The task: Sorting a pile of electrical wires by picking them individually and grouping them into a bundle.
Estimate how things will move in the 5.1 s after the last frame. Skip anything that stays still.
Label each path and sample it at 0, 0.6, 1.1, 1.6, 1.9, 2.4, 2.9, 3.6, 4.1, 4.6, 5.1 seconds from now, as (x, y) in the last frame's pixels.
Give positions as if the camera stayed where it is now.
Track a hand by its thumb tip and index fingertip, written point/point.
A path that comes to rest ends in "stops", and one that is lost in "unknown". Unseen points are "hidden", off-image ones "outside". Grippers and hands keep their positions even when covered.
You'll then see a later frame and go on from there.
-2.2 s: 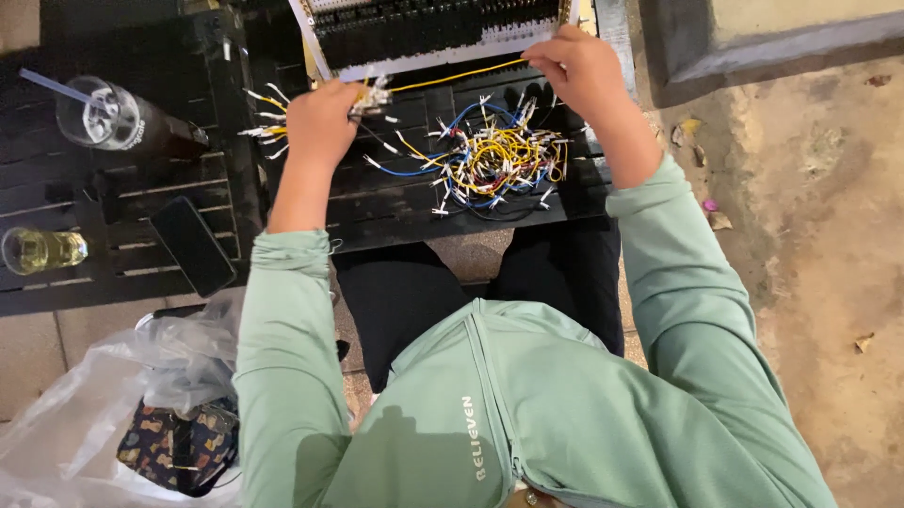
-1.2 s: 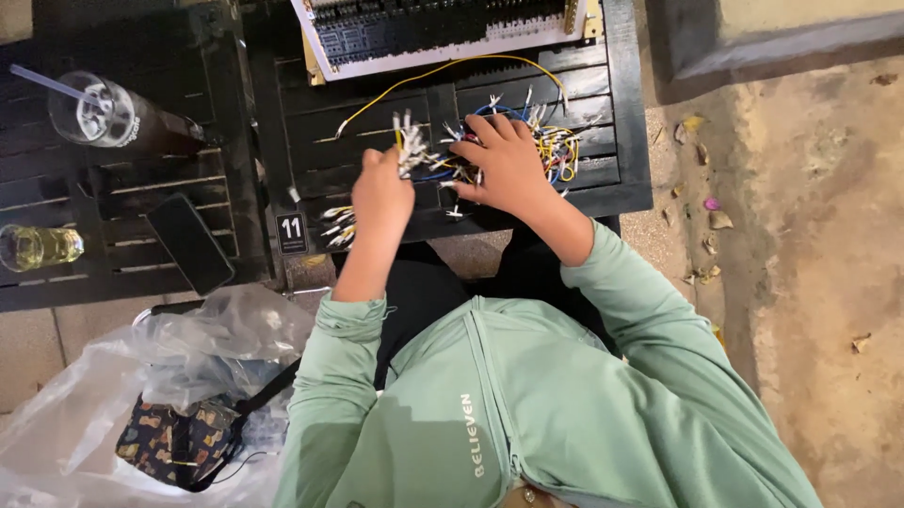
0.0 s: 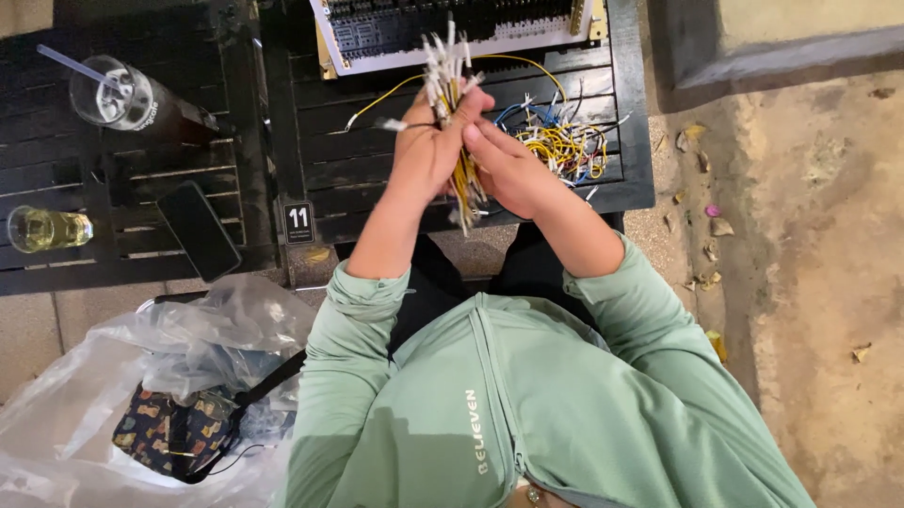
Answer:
bundle of yellow, black and white wires: (455, 127) (474, 143) (528, 120) (517, 125) (517, 125) (520, 125) (520, 123) (511, 130) (518, 134) (523, 139) (584, 128)
small bunch of yellow wires: hidden hidden hidden hidden hidden (497, 146) (496, 146) (456, 123) (281, 113) (327, 155) (332, 158)
left hand: (481, 91)/(489, 103) (502, 109)/(506, 140) (489, 176)/(489, 137) (495, 174)/(461, 173) (483, 181)/(476, 185) (470, 177)/(487, 175) (479, 176)/(489, 173) (411, 154)/(425, 158) (273, 160)/(290, 155) (328, 195)/(311, 180) (450, 166)/(443, 134)
right hand: (468, 132)/(445, 115) (468, 153)/(459, 166) (531, 100)/(520, 104) (514, 103)/(506, 108) (513, 104)/(504, 107) (513, 110)/(506, 111) (512, 113)/(501, 113) (496, 140)/(493, 140) (505, 130)/(504, 134) (514, 133)/(509, 134) (578, 114)/(573, 112)

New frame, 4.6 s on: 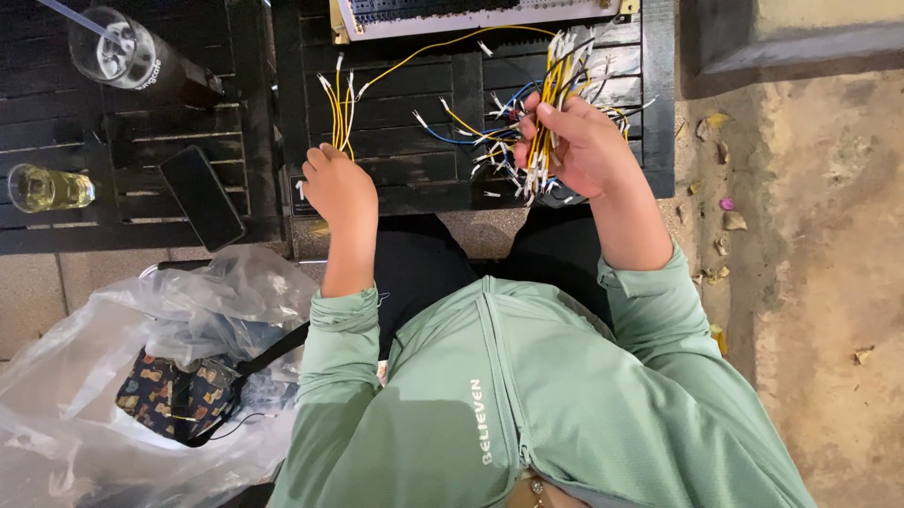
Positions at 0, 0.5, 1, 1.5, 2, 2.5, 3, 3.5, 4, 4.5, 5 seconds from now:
bundle of yellow, black and white wires: (548, 116) (613, 108) (544, 107) (532, 113) (550, 115) (559, 111) (567, 105) (564, 113) (573, 117) (545, 120) (545, 127)
small bunch of yellow wires: (339, 121) (359, 128) stops
few yellow and black wires: hidden hidden hidden (483, 96) (537, 134) hidden (514, 152) (577, 138) (466, 122) (515, 129) (503, 125)
left hand: (336, 164)/(320, 147) (466, 141)/(460, 106) (524, 106)/(519, 81) (498, 82)/(514, 101) (459, 84)/(493, 86) (402, 110)/(437, 109) (523, 149)/(531, 111) (504, 108)/(505, 109) (339, 74)/(361, 67) (500, 96)/(514, 95) (505, 89)/(504, 93)
right hand: (539, 109)/(533, 110) (609, 93)/(604, 90) (532, 116)/(520, 124) (516, 131)/(523, 141) (555, 83)/(543, 100) (571, 73)/(557, 88) (583, 69)/(565, 83) (566, 84)/(554, 96) (581, 75)/(568, 90) (532, 140)/(523, 152) (539, 100)/(521, 116)

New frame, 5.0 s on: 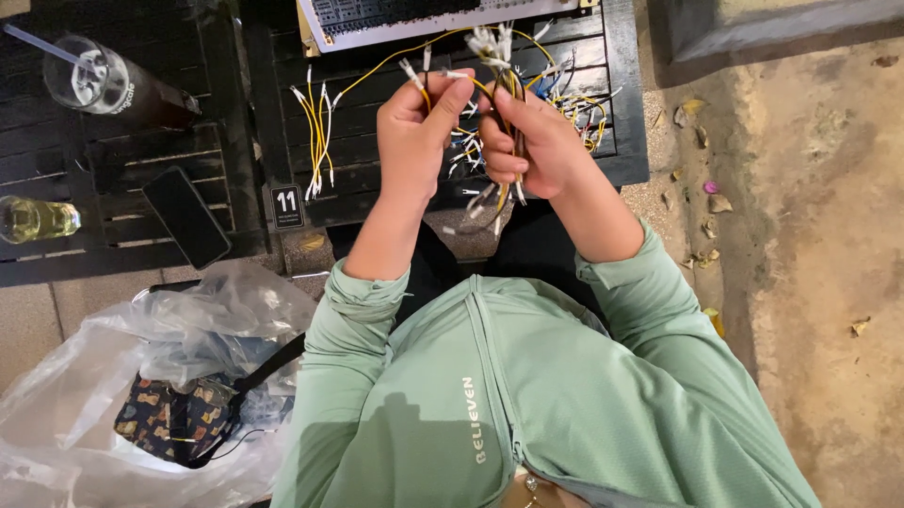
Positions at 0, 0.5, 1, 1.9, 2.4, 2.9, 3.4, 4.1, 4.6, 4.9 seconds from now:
bundle of yellow, black and white wires: (508, 119) (521, 111) (546, 106) (536, 126) (533, 131) (510, 122) (478, 116) (515, 105) (509, 111) (509, 114)
few yellow and black wires: (429, 104) (447, 110) (283, 113) (273, 154) (293, 139) (281, 137) stops
left hand: (465, 84)/(465, 88) (438, 102)/(441, 103) (247, 97)/(265, 105) (293, 136)/(292, 112) (299, 113)/(290, 116) (346, 129)/(326, 111) (467, 110)/(463, 105) (294, 131)/(299, 134) (334, 159)/(299, 164) (299, 174)/(305, 177)
right hand: (500, 93)/(484, 110) (523, 71)/(513, 86) (564, 58)/(552, 66) (540, 88)/(534, 96) (532, 94)/(526, 104) (494, 111)/(491, 123) (457, 119)/(456, 123) (506, 82)/(500, 99) (499, 92)/(493, 108) (497, 96)/(494, 112)

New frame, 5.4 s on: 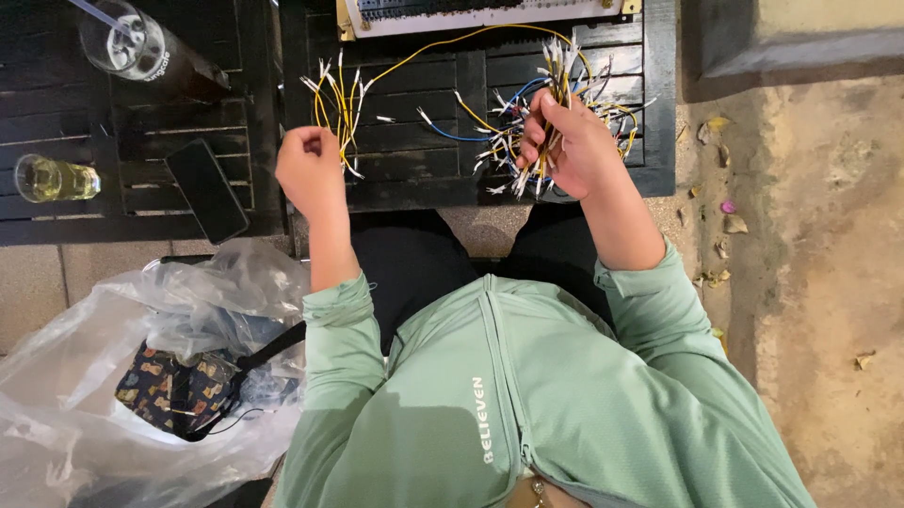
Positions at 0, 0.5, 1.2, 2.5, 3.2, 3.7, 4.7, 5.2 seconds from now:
bundle of yellow, black and white wires: (554, 119) (558, 123) (510, 128) (558, 105) (484, 109) (434, 104) (505, 126) (503, 105)
left hand: (323, 136)/(325, 134) (344, 140)/(339, 140) (483, 117)/(492, 117) (502, 161)/(514, 145) (502, 94)/(529, 94) (383, 44)/(424, 86) (504, 89)/(475, 41) (507, 123)/(499, 67)
right hand: (543, 98)/(538, 112) (548, 101)/(537, 108) (509, 125)/(497, 150) (580, 66)/(563, 71) (486, 140)/(468, 137) (512, 135)/(485, 137) (500, 115)/(497, 94) (508, 73)/(493, 76)

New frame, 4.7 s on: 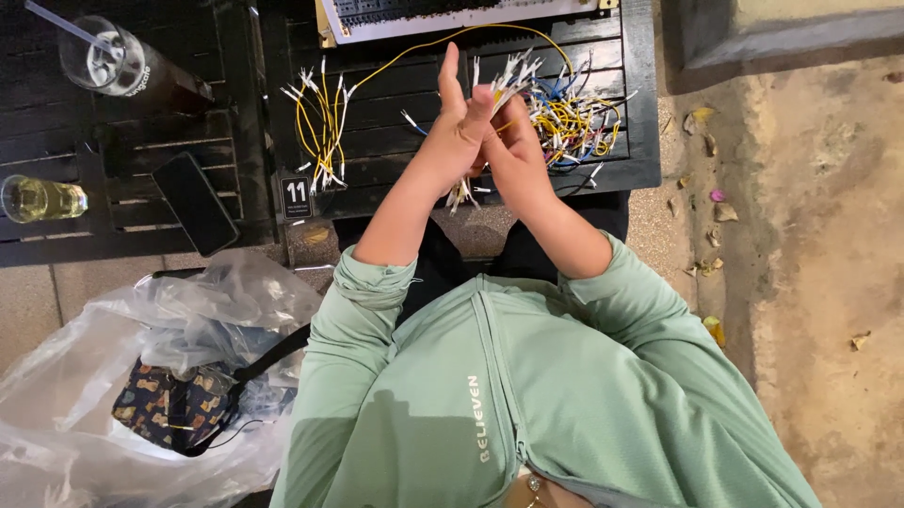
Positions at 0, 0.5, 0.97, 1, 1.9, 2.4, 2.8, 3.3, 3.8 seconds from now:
bundle of yellow, black and white wires: (486, 127) (484, 106) (501, 102) (505, 102) (513, 99) (514, 105) (520, 112) (553, 106) (526, 122)
black wires with white tips: hidden hidden hidden hidden (442, 78) (474, 81) (420, 88) (288, 90) (293, 90)
left hand: (480, 91)/(452, 44) (488, 124)/(478, 69) (491, 125)/(500, 139) (494, 126)/(507, 138) (420, 67)/(433, 61) (478, 66)/(493, 77) (406, 53)/(428, 65) (267, 64)/(292, 68) (288, 64)/(296, 68)
right hand: (479, 117)/(477, 96) (486, 75)/(472, 78) (499, 63)/(484, 84) (502, 61)/(486, 84) (508, 80)/(500, 90) (497, 95)/(492, 113) (502, 105)/(496, 119) (541, 87)/(531, 101) (510, 115)/(513, 120)

